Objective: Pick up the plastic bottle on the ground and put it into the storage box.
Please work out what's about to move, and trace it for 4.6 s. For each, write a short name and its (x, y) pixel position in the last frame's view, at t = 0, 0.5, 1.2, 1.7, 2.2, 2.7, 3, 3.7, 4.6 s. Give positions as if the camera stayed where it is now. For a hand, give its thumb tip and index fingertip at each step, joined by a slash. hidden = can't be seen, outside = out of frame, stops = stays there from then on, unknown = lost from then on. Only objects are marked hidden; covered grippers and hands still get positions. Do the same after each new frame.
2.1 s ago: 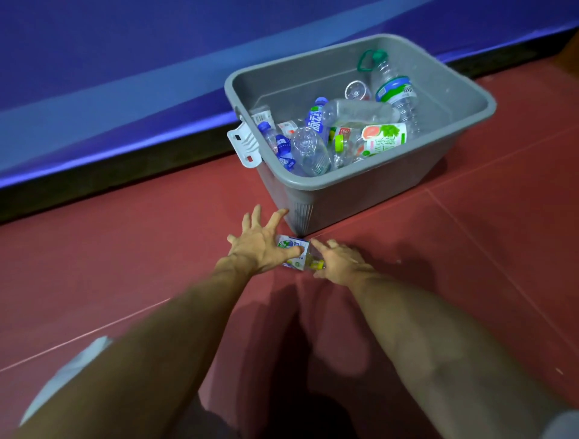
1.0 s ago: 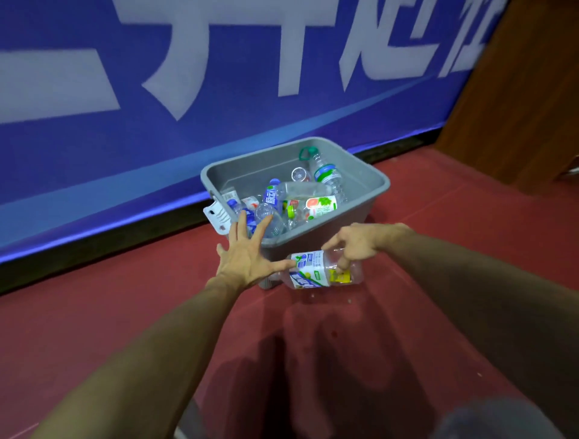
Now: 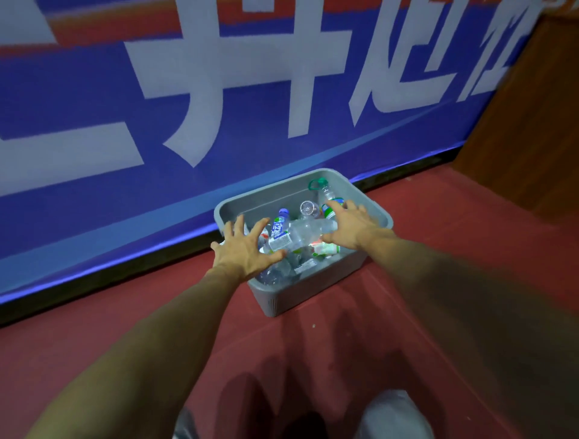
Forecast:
clear white-capped bottle with white, blue and green label: (291, 238) outside hidden hidden hidden hidden hidden hidden hidden
left hand: (285, 254)/(265, 220) outside unknown
right hand: (318, 239)/(326, 203) outside unknown

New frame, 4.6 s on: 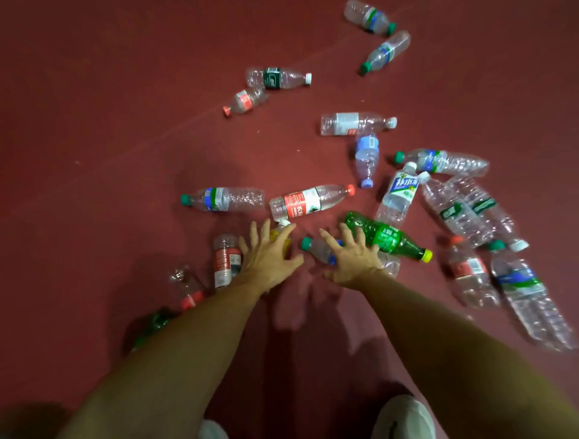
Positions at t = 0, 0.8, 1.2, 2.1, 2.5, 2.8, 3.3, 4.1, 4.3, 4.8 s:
yellow-labelled bottle with white cap: (282, 243) (282, 260) (282, 259) hidden hidden hidden hidden hidden hidden hidden
left hand: (302, 253)/(293, 220) (296, 268)/(283, 229) (296, 272)/(290, 229) unknown
right hand: (316, 270)/(320, 225) (340, 260)/(325, 231) (338, 266)/(324, 228) unknown

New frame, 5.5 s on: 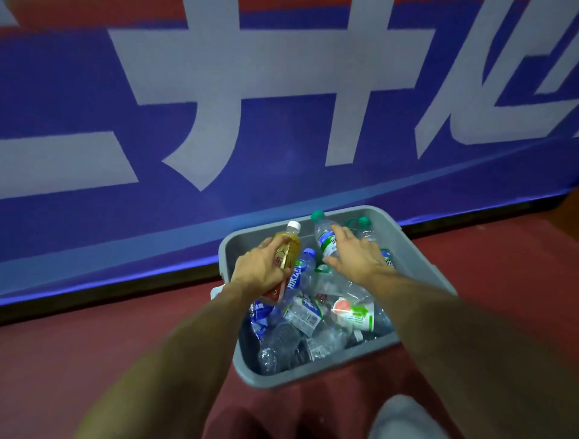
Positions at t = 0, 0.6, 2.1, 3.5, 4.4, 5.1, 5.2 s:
yellow-labelled bottle with white cap: (283, 258) (280, 227) hidden hidden hidden hidden hidden
clear green-capped bottle with blue and green label: (333, 252) (355, 211) hidden hidden hidden hidden hidden
left hand: (292, 268)/(289, 235) (303, 188)/(286, 161) unknown
right hand: (325, 255)/(335, 225) (351, 187)/(359, 156) unknown

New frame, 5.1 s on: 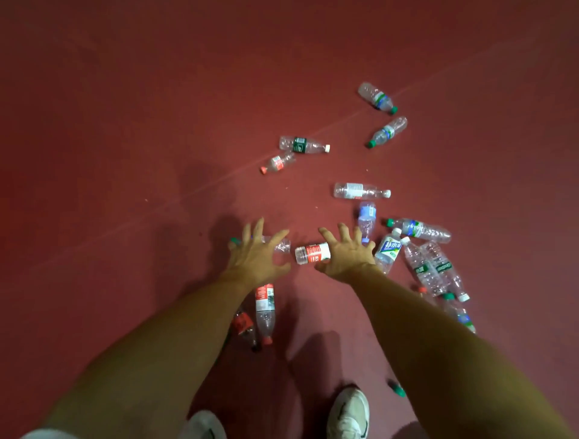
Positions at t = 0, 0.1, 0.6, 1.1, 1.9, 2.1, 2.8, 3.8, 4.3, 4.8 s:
clear red-capped bottle with red and white label: (265, 310) (265, 310) (265, 310) (265, 310) (270, 311) (269, 310) (270, 311) outside hidden hidden
green soda bottle with yellow cap: (375, 284) (375, 284) (375, 284) (375, 284) (344, 298) (333, 297) (328, 295) (85, 25) hidden hidden
left hand: (289, 264)/(285, 224) (295, 275)/(292, 239) (298, 301)/(297, 273) (293, 304)/(288, 279) (276, 305)/(282, 272) (280, 307)/(276, 273) (279, 311)/(281, 278) outside unknown
right hand: (313, 261)/(321, 222) (314, 268)/(321, 233) (327, 281)/(342, 253) (330, 291)/(341, 266) (328, 299)/(333, 275) (329, 302)/(324, 279) (324, 304)/(318, 277) (20, 69)/outside unknown

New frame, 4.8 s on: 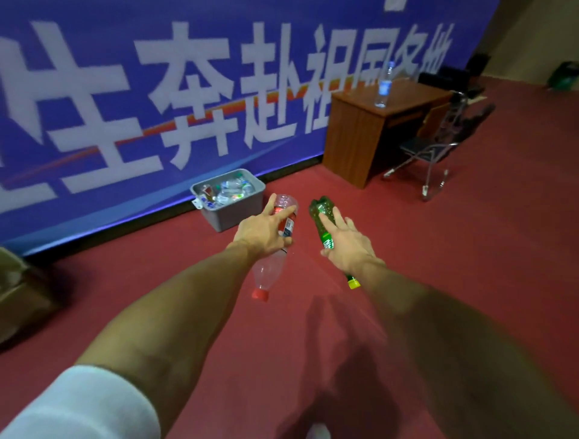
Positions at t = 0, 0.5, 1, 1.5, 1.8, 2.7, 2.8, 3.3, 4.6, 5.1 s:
clear red-capped bottle with red and white label: (274, 246) (233, 174) (203, 136) (208, 118) (211, 113) (210, 168) (210, 175) (209, 162) hidden hidden
green soda bottle with yellow cap: (333, 240) (288, 177) (250, 155) (249, 144) (245, 143) (237, 198) (237, 204) (245, 228) (245, 228) hidden
left hand: (295, 241)/(297, 206) (246, 166)/(243, 143) (216, 130)/(211, 114) (216, 113)/(213, 100) (218, 109)/(213, 98) (214, 164)/(209, 156) (216, 171)/(210, 163) (209, 157)/(204, 153) (265, 99)/(274, 91) (296, 128)/(312, 123)
right hand: (327, 252)/(325, 212) (279, 164)/(275, 138) (237, 132)/(233, 112) (234, 115)/(231, 98) (233, 109)/(229, 95) (220, 165)/(221, 155) (221, 172)/(221, 162) (220, 159)/(220, 153) (273, 107)/(285, 100) (300, 147)/(320, 142)

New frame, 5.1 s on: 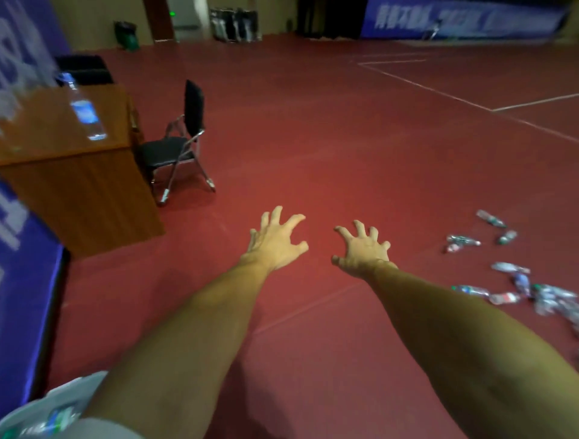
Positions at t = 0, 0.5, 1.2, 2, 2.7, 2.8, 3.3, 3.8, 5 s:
left hand: (298, 242)/(297, 215) (528, 261)/(531, 234) outside outside outside outside outside outside outside
right hand: (325, 255)/(330, 225) (550, 289)/(562, 262) outside outside outside outside outside outside outside

